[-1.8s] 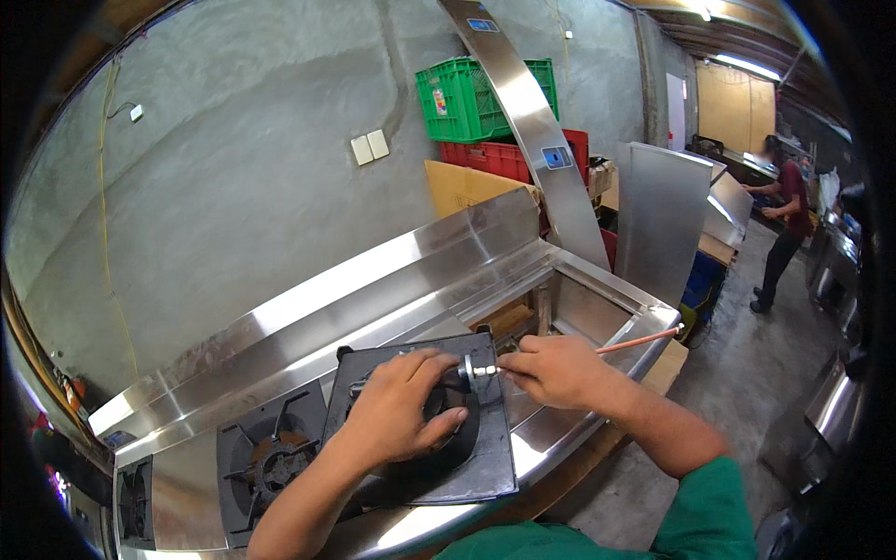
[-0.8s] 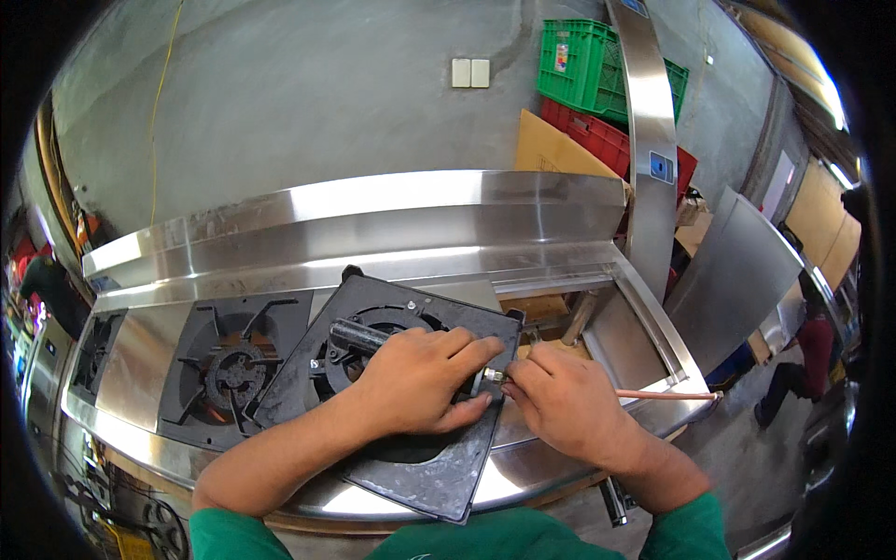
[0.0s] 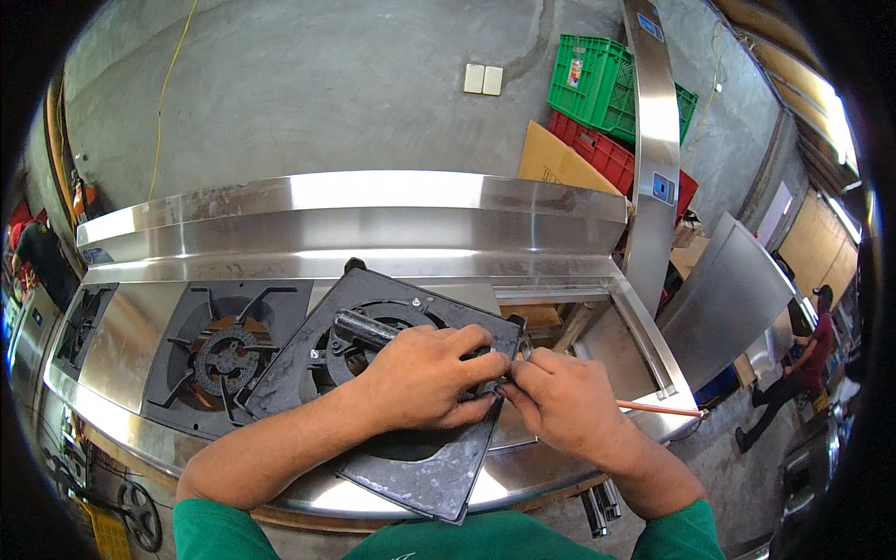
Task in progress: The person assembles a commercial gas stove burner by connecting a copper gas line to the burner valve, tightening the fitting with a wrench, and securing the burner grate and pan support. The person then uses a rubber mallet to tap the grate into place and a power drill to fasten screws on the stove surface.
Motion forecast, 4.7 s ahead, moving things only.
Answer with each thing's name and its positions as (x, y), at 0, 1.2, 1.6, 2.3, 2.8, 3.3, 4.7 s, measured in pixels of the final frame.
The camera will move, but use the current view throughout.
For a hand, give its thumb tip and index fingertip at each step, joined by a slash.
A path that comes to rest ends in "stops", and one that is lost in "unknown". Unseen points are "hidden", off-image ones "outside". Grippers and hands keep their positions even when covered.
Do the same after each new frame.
black cast-iron burner assembly: (385, 385) (393, 392) (372, 387) (343, 355) (394, 324) (389, 320) (390, 370)
copper gas tube: (627, 405) (607, 397) (594, 403) (594, 375) (626, 346) (624, 348) (610, 406)
large combination wrench: hidden hidden hidden hidden (376, 359) (384, 364) (209, 442)
small steel wrench: hidden hidden hidden hidden (384, 376) (396, 381) (222, 452)
left hand: (485, 401)/(495, 364) (284, 366)/(259, 308) (283, 440)/(271, 386) (249, 358)/(236, 317) (338, 415)/(345, 376) (381, 380)/(390, 352) (225, 460)/(255, 427)
right hand: (506, 394)/(520, 386) (497, 471)/(499, 445) (483, 513)/(484, 467) (461, 475)/(499, 436) (498, 446)/(530, 401) (489, 450)/(523, 407) (454, 514)/(460, 478)

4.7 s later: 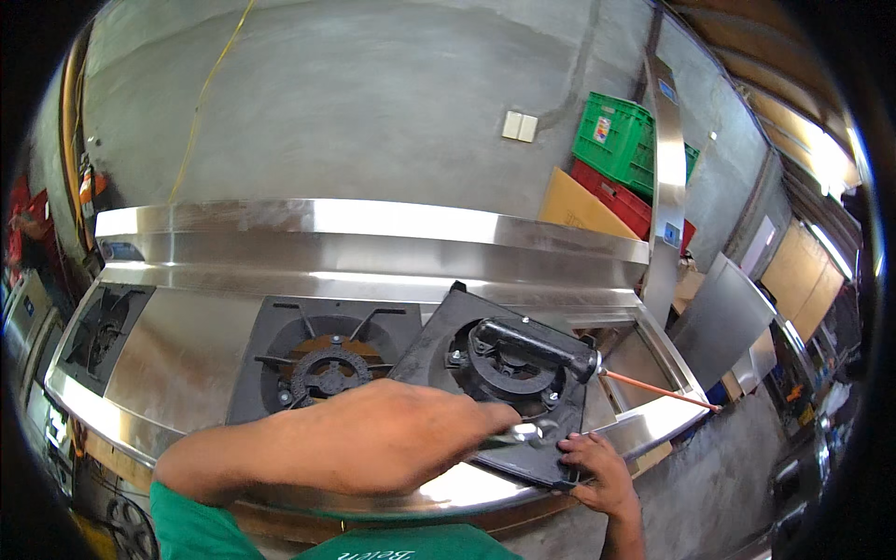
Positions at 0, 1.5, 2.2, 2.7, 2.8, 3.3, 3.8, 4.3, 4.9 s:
black cast-iron burner assembly: (501, 378) (578, 398) stops
copper gas tube: (658, 389) (685, 394) stops
large combination wrench: (501, 435) (638, 390) (685, 322) (665, 329) (662, 334) (652, 339) (634, 304) (659, 332) (653, 349)
small steel wrench: (515, 440) (684, 427) (670, 338) (663, 335) (659, 341) (644, 348) (632, 318) (632, 344) (654, 399)
left hand: (466, 462)/(512, 416) (634, 353)/(634, 330) (694, 358)/(694, 308) (671, 358)/(670, 300) (671, 364)/(668, 304) (666, 361)/(661, 318) (645, 329)/(646, 279) (650, 363)/(646, 303) (658, 366)/(628, 369)
right hand: (562, 489)/(563, 459) (631, 434)/(644, 399) (643, 358)/(630, 349) (638, 363)/(623, 350) (636, 366)/(622, 355) (618, 364)/(605, 353) (614, 333)/(600, 319) (620, 349)/(604, 341) (628, 410)/(622, 397)

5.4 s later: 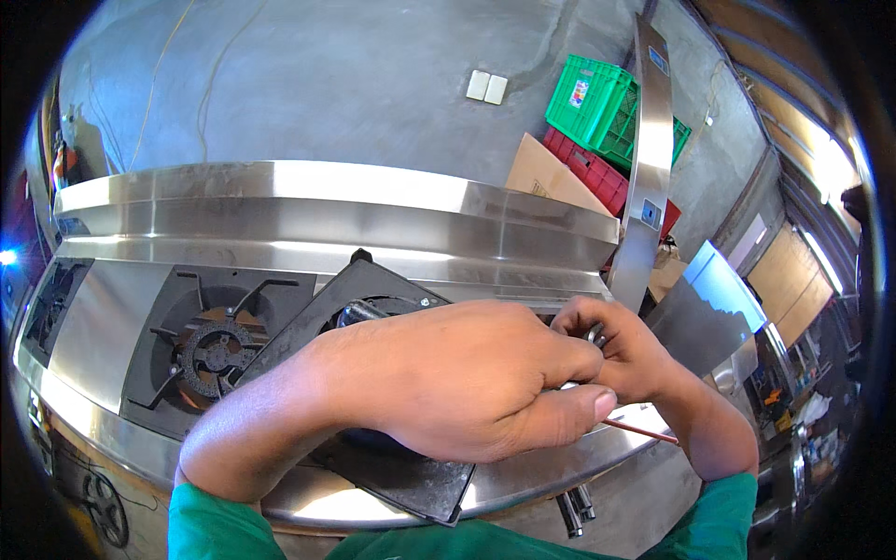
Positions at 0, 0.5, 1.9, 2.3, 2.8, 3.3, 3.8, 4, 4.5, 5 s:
large combination wrench: (571, 386) (578, 395) (498, 354) (514, 379) (522, 361) (515, 374) (522, 355) (526, 366) (512, 339) (505, 365)
small steel wrench: (594, 337) (582, 339) hidden (471, 357) (524, 331) (498, 349) (482, 350) (489, 338) hidden hidden
left hand: (594, 415)/(561, 400) (590, 427)/(561, 406) (507, 323)/(493, 375) (534, 346)/(503, 400) (558, 326)/(523, 379) (560, 335)/(519, 383) (566, 313)/(529, 374) (577, 319)/(534, 375) (551, 295)/(530, 362) (564, 325)/(541, 370)
right hand: (551, 369)/(556, 345) (544, 373)/(540, 334) (492, 352)/(491, 326) (474, 363)/(469, 355) (540, 324)/(531, 314) (515, 331)/(516, 324) (489, 360)/(480, 355) (498, 345)/(492, 335) (525, 338)/(518, 327) (533, 364)/(534, 351)

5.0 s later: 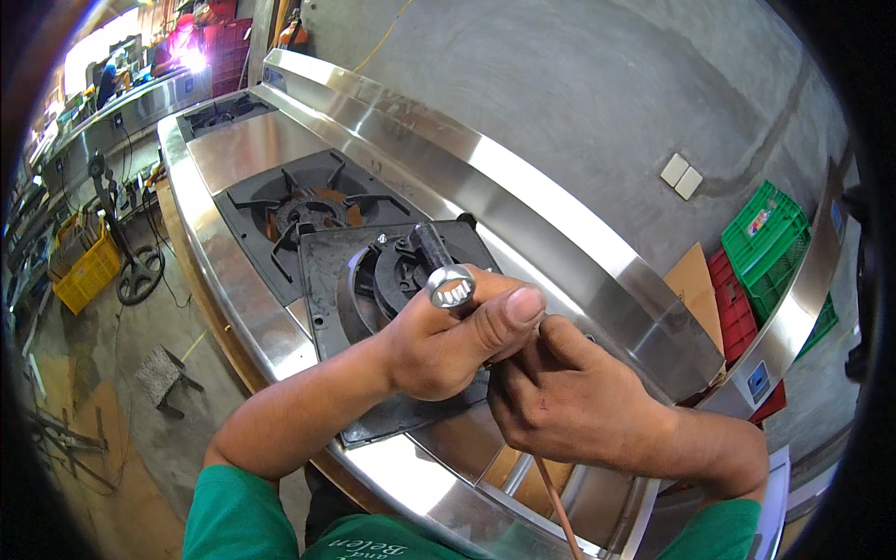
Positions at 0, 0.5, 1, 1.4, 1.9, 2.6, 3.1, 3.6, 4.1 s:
large combination wrench: (459, 301) (485, 282) (525, 321) (502, 338) (488, 318) (463, 312) (457, 313) (471, 323) (460, 321)
left hand: (534, 294)/(503, 361) (538, 269)/(517, 341) (559, 316)/(546, 370) (562, 331)/(524, 370) (551, 306)/(517, 363) (536, 295)/(505, 356) (535, 304)/(496, 359) (556, 318)/(507, 365) (545, 318)/(509, 363)
right hand: (525, 389)/(536, 377) (544, 389)/(539, 370) (515, 372)/(506, 348) (556, 367)/(559, 358) (541, 378)/(550, 369) (538, 381)/(546, 374) (532, 380)/(544, 374) (532, 366)/(556, 355) (518, 373)/(535, 373)

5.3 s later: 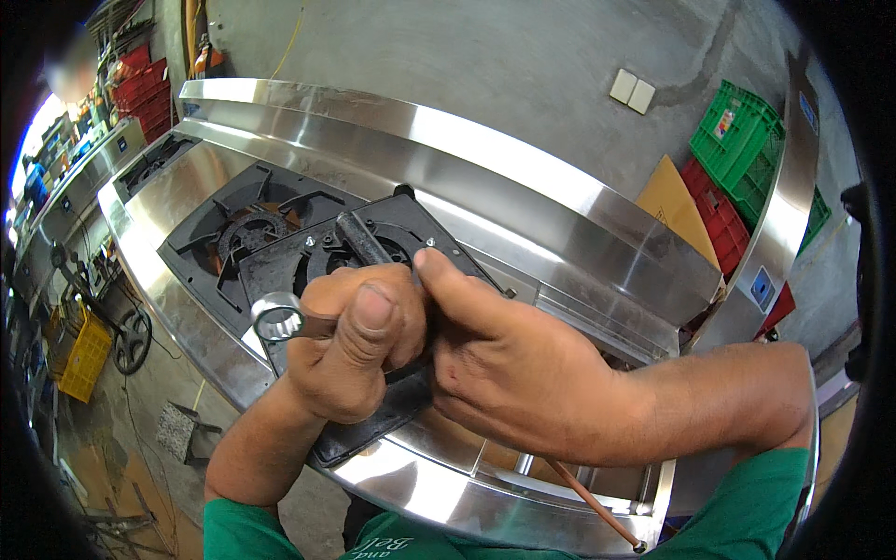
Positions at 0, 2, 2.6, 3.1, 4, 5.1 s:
large combination wrench: (322, 325) (346, 373) (330, 354) (338, 356) (333, 348) (334, 344)
small steel wrench: hidden (465, 351) (459, 339) (454, 340) (459, 334) (467, 330)
left hand: (375, 298)/(391, 351) (400, 367)/(381, 400) (380, 330)/(363, 384) (385, 336)/(364, 385) (379, 328)/(362, 377) (371, 331)/(360, 367)
right hand: (479, 336)/(514, 328) (463, 363)/(485, 351) (493, 335)/(504, 325) (474, 346)/(492, 327) (501, 334)/(501, 319) (465, 341)/(477, 332)

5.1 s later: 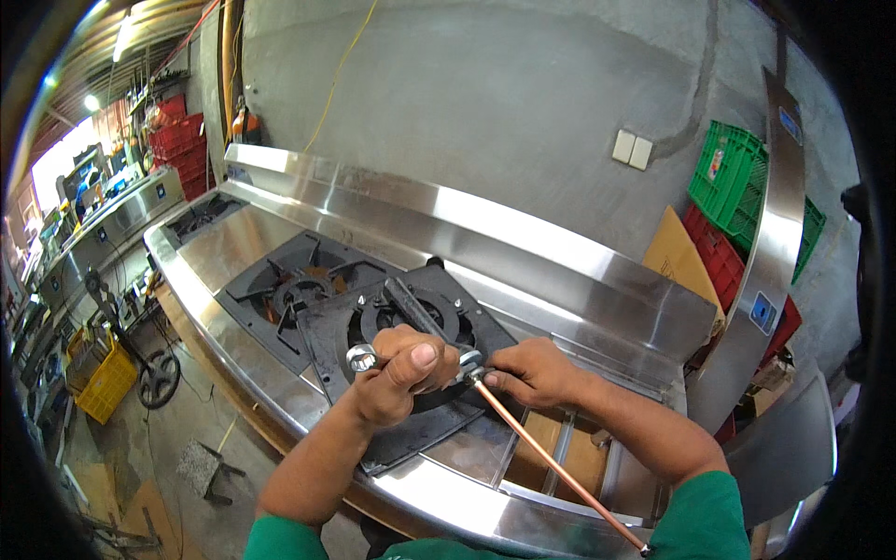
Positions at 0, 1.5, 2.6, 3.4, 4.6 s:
large combination wrench: (396, 363) (401, 372) (405, 375) (398, 385) (386, 362)
left hand: (426, 349)/(411, 384) (442, 361)/(417, 397) (440, 366)/(423, 397) (447, 373)/(419, 403) (403, 337)/(403, 391)
right hand: (489, 379)/(499, 374) (501, 377)/(514, 358) (502, 376)/(525, 360) (513, 377)/(514, 369) (506, 365)/(520, 348)

